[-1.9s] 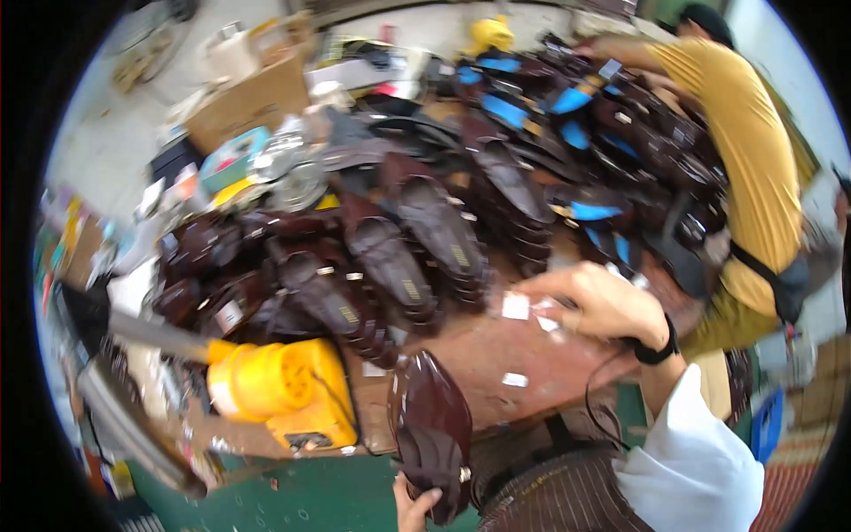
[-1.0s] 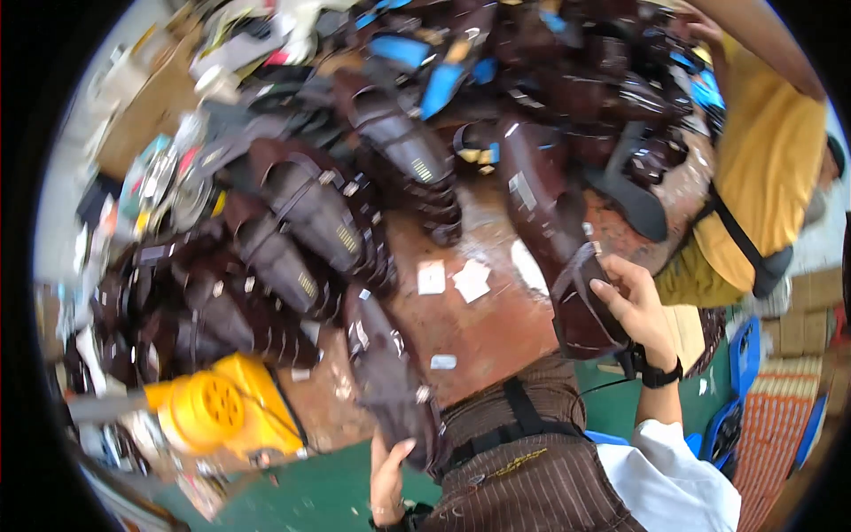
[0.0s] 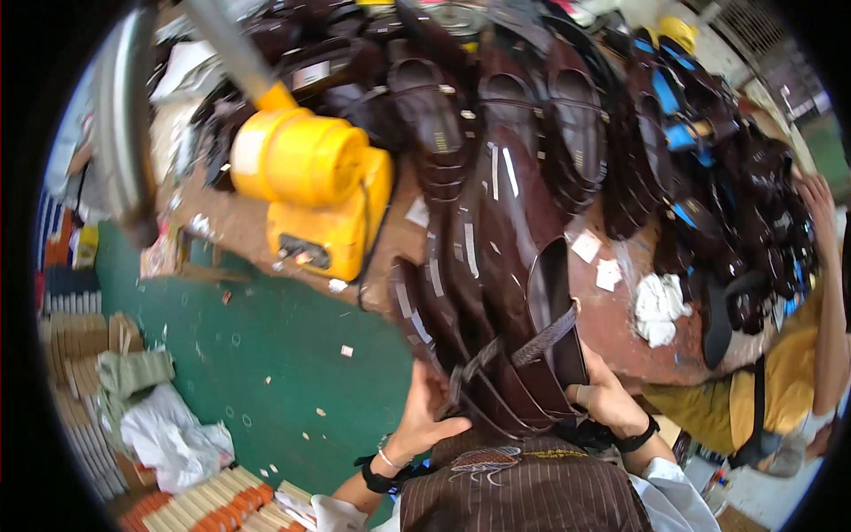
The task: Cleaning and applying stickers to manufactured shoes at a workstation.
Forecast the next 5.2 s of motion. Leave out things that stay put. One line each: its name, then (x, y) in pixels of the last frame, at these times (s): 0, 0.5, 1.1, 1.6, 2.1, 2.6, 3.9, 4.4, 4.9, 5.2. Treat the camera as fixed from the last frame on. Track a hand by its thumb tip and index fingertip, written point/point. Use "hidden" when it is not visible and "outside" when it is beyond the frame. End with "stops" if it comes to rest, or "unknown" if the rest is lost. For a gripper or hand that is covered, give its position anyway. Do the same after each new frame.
stack of glossy brown shoes: (465, 326) (265, 380) (211, 336) (218, 368) (206, 342) (230, 307) (582, 285) (576, 277) stops
glossy brown strap shoe: (529, 273) (215, 329) (168, 270) (167, 302) (177, 362) (169, 311) (598, 271) (605, 252) stops
white cloth: (660, 309) (660, 309) (660, 309) (660, 309) (660, 309) (660, 309) (660, 309) (731, 304) (664, 245) (631, 252)
left hand: (471, 424)/(438, 369) (324, 439)/(284, 407) (260, 372)/(231, 383) (286, 428)/(245, 430) (256, 393)/(282, 350) (229, 344)/(242, 300) (518, 291)/(527, 293) (501, 276)/(478, 240) (666, 250)/(640, 202) (648, 247)/(634, 236)
right hand: (567, 399)/(548, 328) (327, 332)/(302, 328) (271, 247)/(258, 266) (284, 288)/(271, 297) (301, 424)/(276, 336) (513, 290)/(499, 287) (650, 325)/(664, 301) (729, 324)/(730, 304) (705, 298)/(718, 226) (600, 312)/(628, 218)

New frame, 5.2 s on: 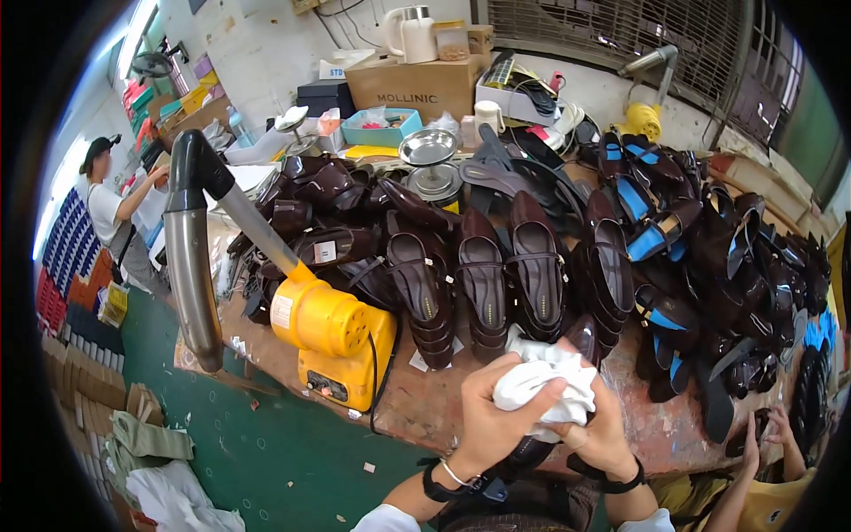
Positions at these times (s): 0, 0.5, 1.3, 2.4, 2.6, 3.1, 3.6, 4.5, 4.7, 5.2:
stack of glossy brown shoes: (529, 455) (529, 455) (529, 455) (529, 455) (529, 455) (529, 455) (529, 455) (572, 406) (556, 419) (518, 401)
glossy brown strap shoe: (561, 377) (561, 377) (561, 377) (561, 377) (561, 377) (561, 377) (561, 377) (593, 410) (576, 427) (560, 414)
white cloth: (545, 386) (485, 398) (453, 114) (426, 162) (425, 163) (424, 163) (424, 157) (711, 364) (697, 408) (503, 431)
left hand: (560, 379)/(550, 372) (531, 408)/(518, 368) (411, 423)/(439, 430) (458, 419)/(463, 408) (458, 422)/(463, 411) (458, 419)/(459, 409) (464, 418)/(460, 409) (548, 455)/(514, 402) (511, 455)/(480, 393) (481, 455)/(451, 403)
right hand: (535, 429)/(562, 353) (475, 439)/(478, 393) (469, 116)/(458, 102) (432, 170)/(436, 170) (436, 168)/(430, 166) (439, 168)/(430, 165) (438, 168)/(435, 167) (737, 382)/(716, 347) (716, 421)/(709, 389) (514, 448)/(503, 429)

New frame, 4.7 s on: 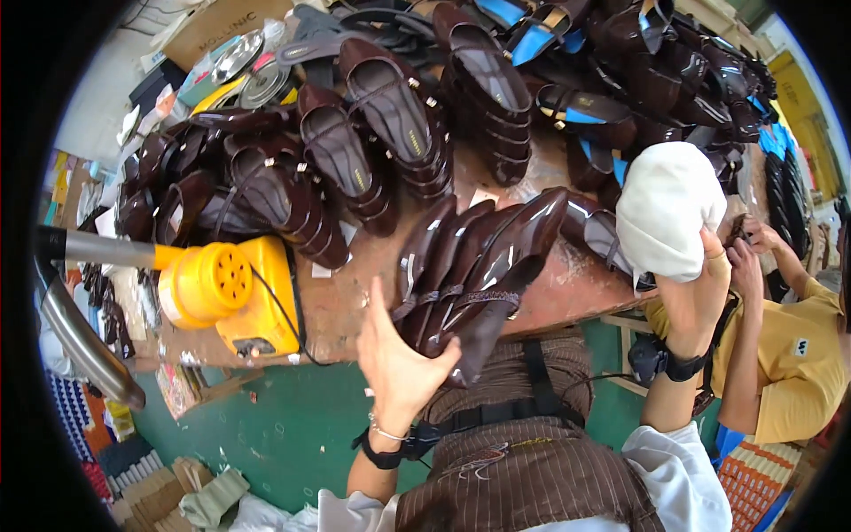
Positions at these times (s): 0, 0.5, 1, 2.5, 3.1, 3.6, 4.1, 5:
stack of glossy brown shoes: (468, 282) (424, 275) (401, 304) (397, 327) (400, 366) (398, 360) (393, 363) (342, 357)
glossy brown strap shoe: (503, 282) (484, 271) hidden (383, 322) (378, 362) (370, 362) (362, 366) (313, 370)
white cloth: (669, 213) (429, 314) (403, 224) (426, 369) (419, 279) (409, 263) (426, 290) (453, 423)
left hand: (454, 339)/(379, 282) (428, 348)/(360, 308) (432, 348)/(347, 318) (407, 396)/(395, 374) (409, 412)/(411, 389) (407, 409)/(422, 394) (398, 407)/(419, 394) (344, 394)/(361, 369)
right hand: (700, 228)/(673, 185) (451, 330)/(424, 314) (418, 276)/(386, 261) (474, 380)/(435, 392) (447, 294)/(405, 264) (435, 294)/(396, 268) (447, 315)/(417, 280) (488, 407)/(432, 410)

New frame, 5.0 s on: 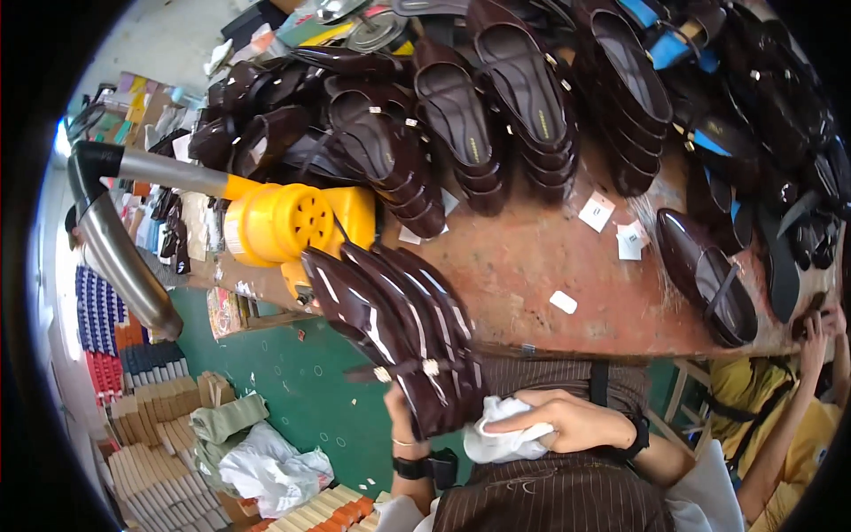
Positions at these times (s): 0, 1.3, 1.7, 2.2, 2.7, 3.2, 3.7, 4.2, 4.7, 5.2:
stack of glossy brown shoes: (410, 332) (380, 276) stops
glossy brown strap shoe: (372, 335) (354, 263) stops
white cloth: (505, 432) (555, 336) (690, 183) (534, 316) (510, 265) (577, 271) (544, 293) (734, 275) (537, 319) (501, 340)
stack of glossy brown shoes: (527, 100) (531, 197) (517, 286) (496, 378) (499, 369) (494, 351) (486, 350) (527, 270) (545, 273) (542, 282)
left hand: (399, 369)/(424, 347) (525, 257)/(515, 238) (502, 360)/(496, 314) (491, 407)/(491, 389) (503, 401)/(501, 384) (483, 401)/(492, 385) (473, 397)/(487, 383) (501, 343)/(449, 272) (521, 329)/(458, 284) (526, 336)/(430, 339)
right hand: (544, 424)/(490, 415) (561, 343)/(562, 305) (666, 249)/(691, 159) (536, 351)/(517, 316) (524, 310)/(528, 280) (557, 312)/(570, 277) (548, 326)/(559, 313) (735, 299)/(741, 266) (551, 345)/(543, 311) (534, 347)/(523, 321)

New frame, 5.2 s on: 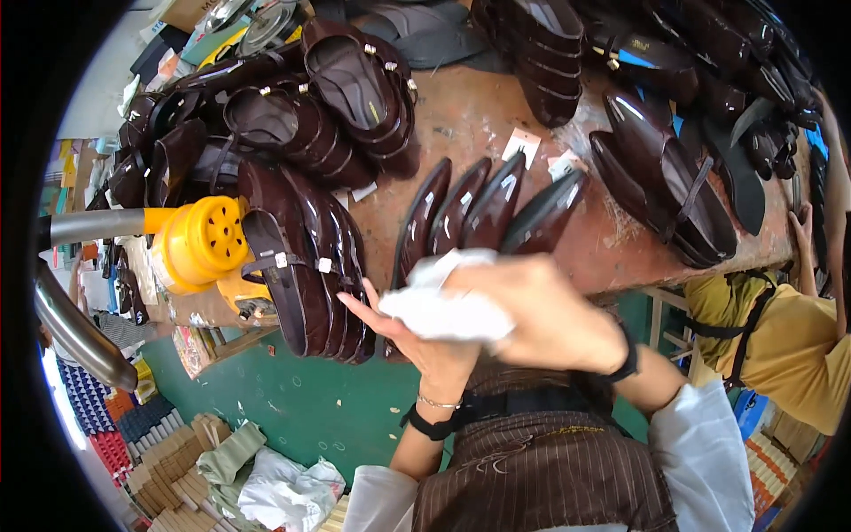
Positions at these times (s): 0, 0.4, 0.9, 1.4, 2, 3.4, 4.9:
white cloth: (445, 301) (470, 292) (584, 303) (574, 257) (559, 254) (631, 222) (465, 213)
stack of glossy brown shoes: (479, 229) (466, 220) (366, 200) (224, 209) (231, 226) stops
stack of three glossy brown shoes: (362, 96) (362, 96) (362, 96) (362, 96) (362, 96) (456, 277) (471, 304)
left hand: (479, 293)/(367, 314) (470, 278)/(376, 246) (352, 315)/(307, 272) (210, 270)/(217, 254) (184, 305)/(171, 300) (437, 384)/(441, 348) (495, 338)/(477, 322)
right hand: (486, 303)/(465, 275) (505, 307)/(493, 281) (610, 316)/(619, 261) (605, 284)/(598, 237) (584, 270)/(571, 237) (639, 257)/(648, 201) (459, 252)/(446, 237)

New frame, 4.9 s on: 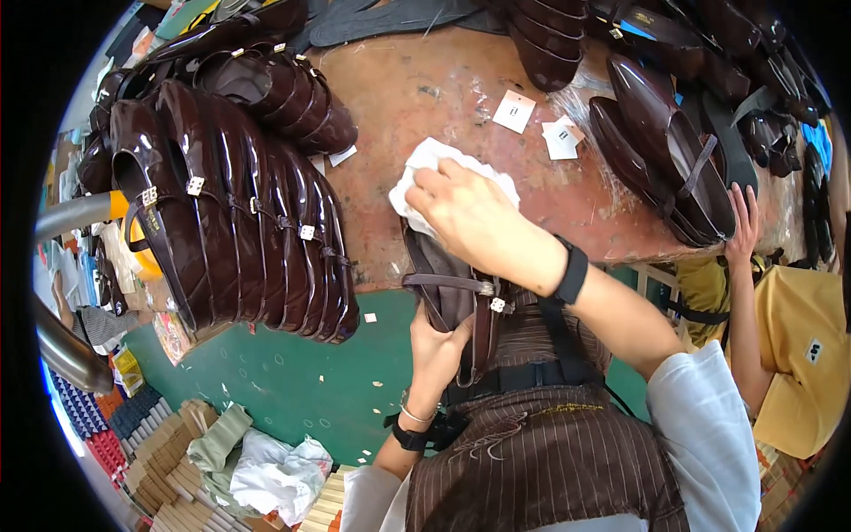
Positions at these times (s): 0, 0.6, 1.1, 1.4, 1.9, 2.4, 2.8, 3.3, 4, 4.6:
white cloth: (445, 182) (483, 240) (508, 274) (669, 170) (393, 250) (408, 163) (598, 169) (617, 207) (652, 208) (408, 285)
stack of three glossy brown shoes: (452, 279) (445, 257) (442, 261) (416, 223) (447, 190) (426, 228) (364, 44) (372, 33) stops
stack of glossy brown shoes: (545, 37) (545, 37) (545, 37) (545, 37) (545, 37) (545, 37) (545, 37) (545, 37) outside (437, 319)
left hand: (478, 315)/(459, 298) (476, 314)/(462, 296) (457, 330)/(450, 301) (439, 307)/(403, 268) (437, 271)/(374, 242) (430, 269)/(358, 245) (363, 83)/(372, 80) (481, 7)/(474, 33) (426, 49)/(455, 51) (454, 333)/(444, 308)
right hand: (439, 224)/(425, 208) (478, 271)/(477, 251) (509, 301)/(508, 273) (704, 191)/(682, 140) (417, 273)/(393, 264) (453, 191)/(432, 171) (619, 195)/(620, 159) (628, 222)/(627, 201) (662, 219)/(658, 204) (448, 287)/(420, 281)

